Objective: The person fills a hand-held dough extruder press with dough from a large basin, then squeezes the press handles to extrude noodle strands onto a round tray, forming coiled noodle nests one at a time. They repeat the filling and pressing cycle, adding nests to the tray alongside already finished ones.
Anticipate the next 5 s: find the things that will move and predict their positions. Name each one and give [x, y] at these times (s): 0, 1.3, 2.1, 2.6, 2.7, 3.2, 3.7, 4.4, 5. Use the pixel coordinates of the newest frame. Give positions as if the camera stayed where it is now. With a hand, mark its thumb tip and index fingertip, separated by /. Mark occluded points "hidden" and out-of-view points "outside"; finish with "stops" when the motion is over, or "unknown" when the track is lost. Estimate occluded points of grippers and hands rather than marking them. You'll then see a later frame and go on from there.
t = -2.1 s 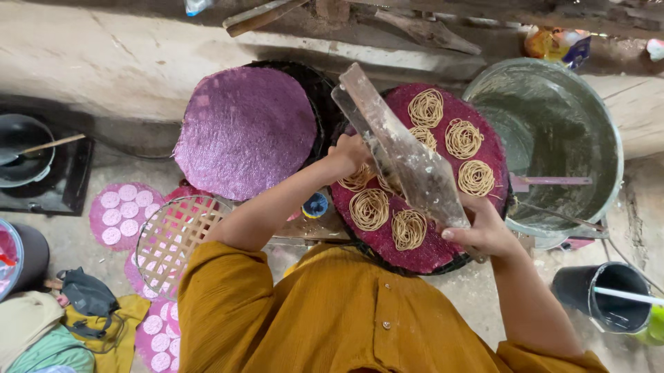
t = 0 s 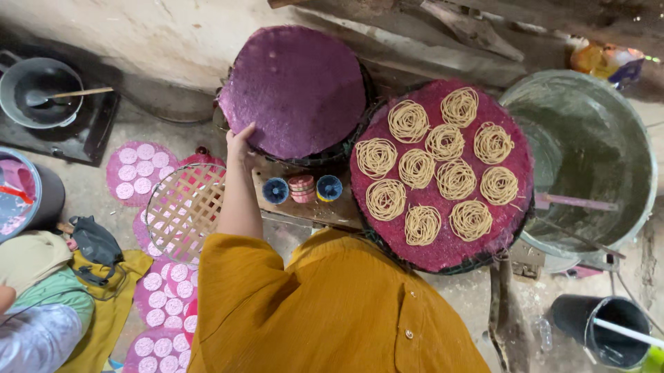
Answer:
wooden dough press, plunger half: hidden [457, 257] [476, 260] [483, 261] [486, 259] [479, 254] stops
wooden dough press, barrel half: hidden [494, 254] [528, 265] [528, 265] [528, 265] [528, 265] hidden hidden hidden
red-lined tray of noodle nests: [441, 176] [441, 176] [441, 176] [441, 176] [441, 176] [441, 176] [441, 176] [414, 162] [418, 165]
purple-lined woven tray: [294, 93] [237, 109] [547, 17] [548, 34] [548, 35] [554, 34] [572, 37] [544, 43] [545, 45]
dark woven bamboo tray: [311, 130] [272, 105] [526, 46] [526, 53] [522, 57] [529, 57] [542, 52] [533, 60] [547, 59]
left hand: [254, 115]/[244, 116] [173, 196]/[183, 166] [519, 49]/[472, 51] [537, 52]/[481, 72] [549, 56]/[478, 83] [560, 42]/[525, 51] [567, 45]/[525, 57] [342, 220]/[347, 212] [349, 209]/[350, 195]

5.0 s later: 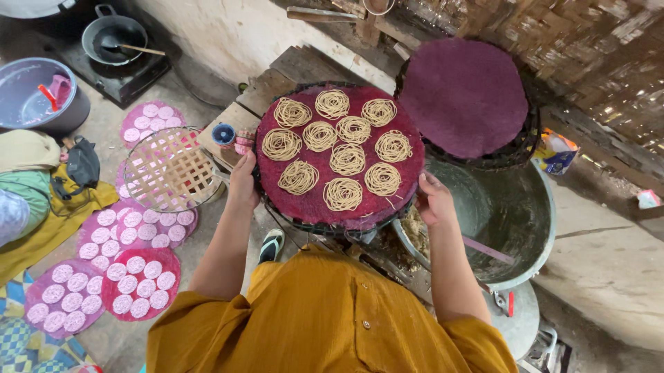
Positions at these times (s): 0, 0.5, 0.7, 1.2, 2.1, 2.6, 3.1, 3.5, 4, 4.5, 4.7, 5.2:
red-lined tray of noodle nests: [338, 157] [343, 146] [356, 129] [325, 76] outside outside [280, 61] [286, 68] [286, 79] [289, 81] [295, 85] [294, 86]
left hand: [251, 151]/[261, 145] [241, 113]/[255, 109] [247, 81]/[266, 81] outside outside [147, 7]/[204, 44] [100, 73]/[139, 77] [100, 73]/[132, 74] [101, 74]/[126, 75] [150, 98]/[161, 100] [172, 103]/[179, 105] [208, 109]/[202, 99]
right hand: [422, 174]/[416, 165] [438, 173]/[431, 162] [448, 170]/[444, 156] [409, 127]/[409, 103] [252, 76]/[255, 51] [268, 60]/[287, 30] [256, 88]/[270, 78] [260, 94]/[275, 84] [253, 96]/[271, 90] [271, 116]/[281, 112] [275, 123]/[289, 117] [256, 166]/[270, 142]

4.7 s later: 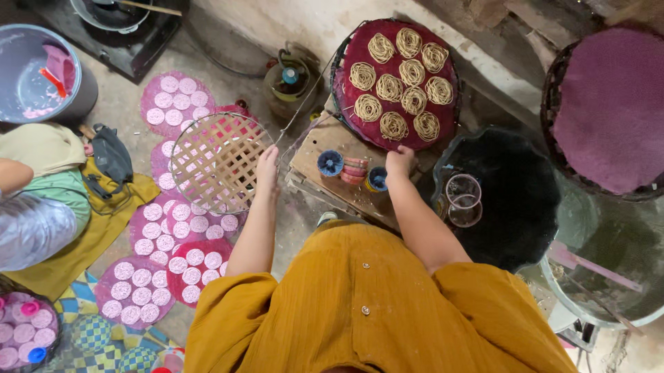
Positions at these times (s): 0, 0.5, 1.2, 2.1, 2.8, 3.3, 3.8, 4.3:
small yellow mold cup: [373, 184] [371, 180] [377, 127] [459, 108] [452, 112] stops
small yellow mold cup: hidden hidden hidden hidden [455, 60] [376, 25] [351, 48] [351, 48]
small blue mold cup: [378, 178] [376, 176] [384, 119] [470, 104] [464, 58] [381, 11] [363, 20] [434, 17]
left hand: [278, 134]/[278, 129] [322, 139]/[311, 125] [308, 126]/[306, 115] [313, 123]/[306, 109] [319, 134]/[312, 122] [319, 141]/[313, 129] stops
right hand: [390, 145]/[403, 135] [364, 191]/[377, 162] [362, 120]/[390, 113] [437, 100]/[457, 106] [434, 45]/[446, 56] [360, 22]/[381, 7] [340, 31]/[368, 13] [412, 13]/[445, 6]

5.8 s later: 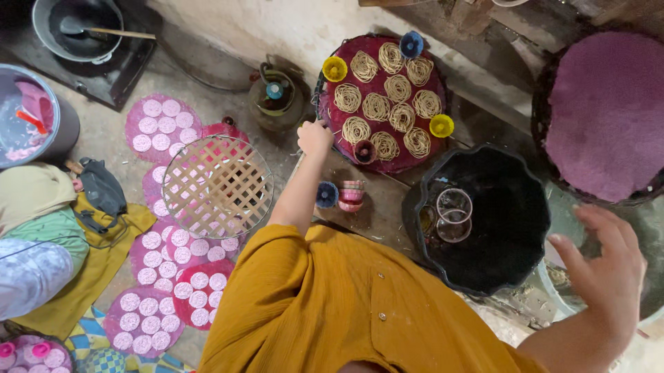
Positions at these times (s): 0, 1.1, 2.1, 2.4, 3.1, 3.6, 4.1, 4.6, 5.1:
wooden dough press, plunger half: hidden hidden hidden hidden [547, 333] [547, 333] [507, 313] [489, 309] [539, 363]
wooden dough press, barrel half: hidden hidden hidden hidden hidden hidden [490, 288] [475, 290] [539, 351]
purple-lined woven tray: [609, 115] [609, 115] [609, 115] [609, 115] [633, 103] [487, 172] [482, 218] [497, 230] [513, 238]
left hand: [329, 123]/[325, 116] [331, 111]/[323, 112] [336, 104]/[321, 87] [373, 131]/[363, 113] [390, 207]/[380, 195] [427, 227]/[406, 206] [425, 224]/[410, 198] [423, 226]/[426, 211] [428, 229]/[413, 196]
right hand: [551, 239]/[581, 218] [546, 282]/[567, 265] [601, 243]/[605, 236] [618, 190]/[606, 195] outside [566, 243]/[565, 226] [498, 301]/[504, 280] [480, 313]/[494, 283] outside

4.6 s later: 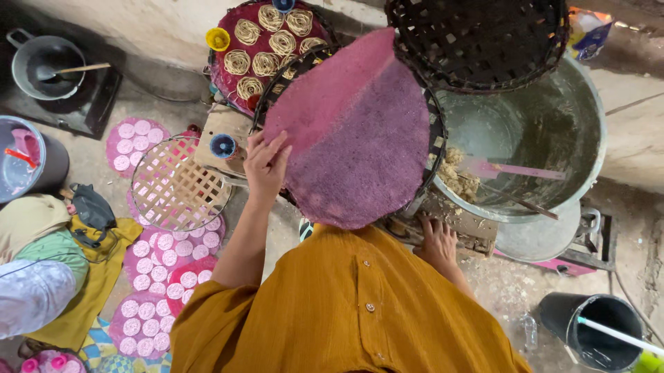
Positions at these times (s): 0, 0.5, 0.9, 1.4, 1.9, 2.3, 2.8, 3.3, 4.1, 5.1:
wooden dough press, plunger half: [410, 234] [471, 281] [511, 221] [453, 146] [456, 147] [457, 154] [444, 163] [459, 137] [383, 152] [383, 172]
wooden dough press, barrel half: [407, 224] [475, 270] [472, 215] [432, 162] [435, 161] [428, 169] [412, 171] [431, 151] [368, 156] [371, 183]
left hand: [293, 149]/[286, 131] [303, 153]/[274, 121] [341, 101]/[369, 77] [348, 31]/[413, 7] [336, 49]/[384, 20] [321, 53]/[375, 20] [315, 65]/[372, 37] [340, 25]/[396, 1] [246, 68]/[280, 47] [262, 97]/[300, 77]
right hand: [417, 247]/[423, 212] [491, 331]/[496, 299] [532, 304]/[492, 254] [506, 177]/[463, 194] [500, 170]/[486, 193] [502, 190]/[488, 197] [484, 198]/[483, 208] [508, 177]/[485, 182] [445, 161]/[445, 171] [440, 193]/[439, 175]

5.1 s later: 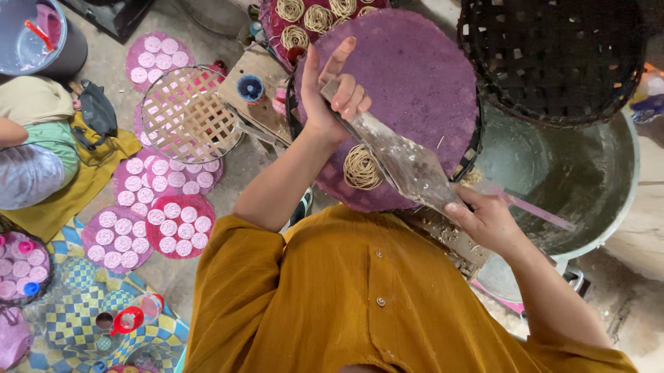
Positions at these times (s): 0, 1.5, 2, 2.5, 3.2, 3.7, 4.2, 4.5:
wooden dough press, plunger half: [407, 166] outside [572, 173] [497, 162] [477, 145] [494, 150] [497, 153] [490, 151]
wooden dough press, barrel half: [386, 174] [487, 147] [503, 128] [431, 116] [415, 113] [420, 115] [428, 122] [420, 113]
wooden-handled dough spoon: hidden outside outside outside outside [600, 240] [555, 224] [581, 232]
left hand: [307, 49]/[353, 40] [493, 149]/[519, 127] [519, 173]/[553, 147] [451, 152]/[470, 131] [442, 145]/[461, 122] [450, 152]/[466, 127] [457, 155]/[475, 131] [444, 152]/[462, 123]
right hand: [448, 206]/[453, 189] outside [573, 218]/[594, 203] [554, 216]/[587, 206] [519, 198]/[530, 188] [521, 238]/[506, 223] [478, 228]/[476, 224] [491, 231]/[484, 223]

